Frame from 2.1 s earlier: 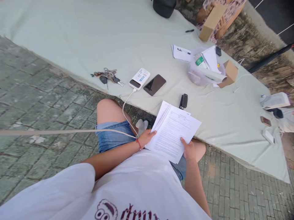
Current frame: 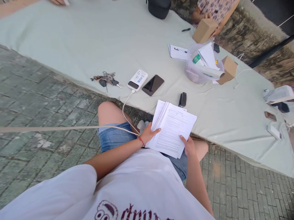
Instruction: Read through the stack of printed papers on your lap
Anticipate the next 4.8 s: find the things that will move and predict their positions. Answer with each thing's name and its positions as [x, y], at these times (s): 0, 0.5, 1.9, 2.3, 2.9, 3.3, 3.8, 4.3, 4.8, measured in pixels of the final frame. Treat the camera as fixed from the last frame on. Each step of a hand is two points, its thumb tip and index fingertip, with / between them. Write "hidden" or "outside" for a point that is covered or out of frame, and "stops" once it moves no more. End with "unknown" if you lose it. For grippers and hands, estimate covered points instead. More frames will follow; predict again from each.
stack of white printed papers: [171, 129] [175, 123] [191, 111] [185, 116] [174, 134] [175, 134] [176, 137] [176, 137] [174, 136]
left hand: [161, 129]/[157, 124] [166, 124]/[163, 118] [175, 110]/[171, 110] [175, 116]/[175, 118] [162, 125]/[160, 131] [164, 126]/[162, 132] [165, 129]/[163, 133] [165, 130]/[163, 134] [163, 128]/[161, 133]
right hand: [181, 136]/[181, 133] [179, 132]/[180, 126] [191, 116]/[193, 109] [197, 126]/[194, 123] unknown

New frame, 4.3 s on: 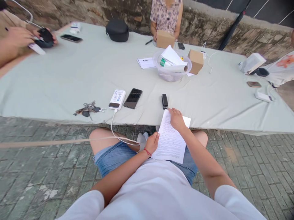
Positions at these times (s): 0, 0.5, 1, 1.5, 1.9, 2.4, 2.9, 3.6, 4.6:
stack of white printed papers: [171, 137] [170, 136] [174, 131] [175, 129] [174, 129] [173, 129] [169, 132] [173, 135] [173, 136]
left hand: [158, 134]/[159, 139] [156, 133]/[156, 138] [159, 133]/[159, 138] [161, 134]/[160, 139] [161, 135]/[159, 140] [161, 134]/[162, 139] [155, 139]/[155, 143] [160, 138]/[158, 138] [152, 139]/[155, 141]
right hand: [174, 116]/[169, 108] [170, 112]/[168, 114] [169, 107]/[168, 109] [169, 96]/[169, 95] [161, 95]/[160, 93] [163, 96]/[161, 96] [170, 89]/[168, 90] [182, 138]/[180, 139] [184, 140]/[184, 137]

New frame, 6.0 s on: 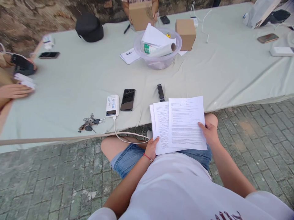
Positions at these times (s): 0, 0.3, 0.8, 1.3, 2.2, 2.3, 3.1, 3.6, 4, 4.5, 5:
stack of white printed papers: [179, 125] [176, 126] [171, 126] [176, 110] [173, 97] [173, 99] [175, 115] [176, 122] [175, 120] stops
left hand: [160, 137]/[161, 135] [159, 136]/[162, 134] [164, 138]/[164, 135] [167, 122]/[165, 116] [165, 110]/[160, 103] [164, 111]/[159, 102] [167, 121]/[169, 120] [165, 122]/[165, 123] [163, 118]/[165, 121] [164, 121]/[166, 125] [164, 120]/[165, 126]
right hand: [199, 122]/[198, 122] [189, 123]/[188, 125] [183, 123]/[183, 124] [183, 118]/[183, 112] [180, 104]/[179, 95] [180, 103]/[178, 94] [194, 115]/[191, 118] [192, 118]/[190, 120] [190, 114]/[190, 117] [197, 111]/[194, 112] [171, 103]/[162, 94]

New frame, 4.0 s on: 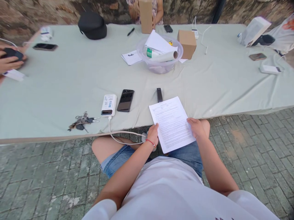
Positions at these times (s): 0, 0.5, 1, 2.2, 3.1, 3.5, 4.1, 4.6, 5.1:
stack of white printed papers: [172, 124] [175, 121] [173, 122] [170, 132] [178, 132] [174, 131] [176, 130] [172, 129] [174, 130]
left hand: [160, 122]/[161, 125] [161, 124]/[162, 129] [161, 124]/[161, 130] [157, 135]/[155, 140] [156, 139]/[157, 137] [157, 139]/[156, 141] [154, 138]/[152, 139] [152, 137]/[147, 131] [151, 135]/[150, 131]
right hand: [187, 120]/[186, 122] [193, 117]/[191, 117] [169, 107]/[160, 97] [195, 120]/[195, 118] [189, 131]/[189, 127] [185, 129]/[185, 126] [188, 133]/[187, 131] [184, 132]/[182, 129] [186, 133]/[185, 130]

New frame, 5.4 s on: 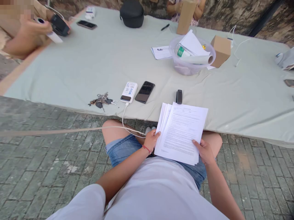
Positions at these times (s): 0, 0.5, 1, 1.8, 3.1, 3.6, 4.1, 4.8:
stack of white printed papers: [181, 133] [185, 133] [183, 133] [175, 131] [195, 109] [194, 112] [183, 105] [180, 131]
left hand: [162, 132]/[161, 131] [161, 131]/[160, 131] [163, 132]/[163, 131] [163, 134]/[163, 132] [177, 111]/[176, 101] [177, 118]/[177, 111] [174, 114]/[176, 113] [169, 126]/[171, 126]
right hand: [193, 140]/[191, 137] [203, 141]/[203, 136] [200, 140]/[199, 137] [190, 135]/[192, 134] [201, 112]/[202, 102] [193, 112]/[195, 102] [200, 116]/[197, 114] [195, 131]/[191, 131]

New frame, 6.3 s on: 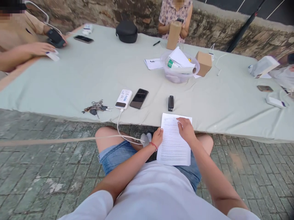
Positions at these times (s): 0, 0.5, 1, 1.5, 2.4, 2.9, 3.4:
stack of white printed papers: [175, 139] [176, 141] [172, 139] [173, 139] [187, 113] [179, 136] [177, 134]
left hand: [164, 128]/[165, 133] [166, 128]/[167, 131] [160, 128]/[161, 132] [168, 135]/[168, 134] unknown
right hand: [180, 123]/[176, 118] [171, 118]/[167, 113] [194, 123]/[193, 120] [181, 140]/[177, 141] [185, 116]/[186, 109] [193, 136]/[189, 139] [191, 135]/[187, 136]

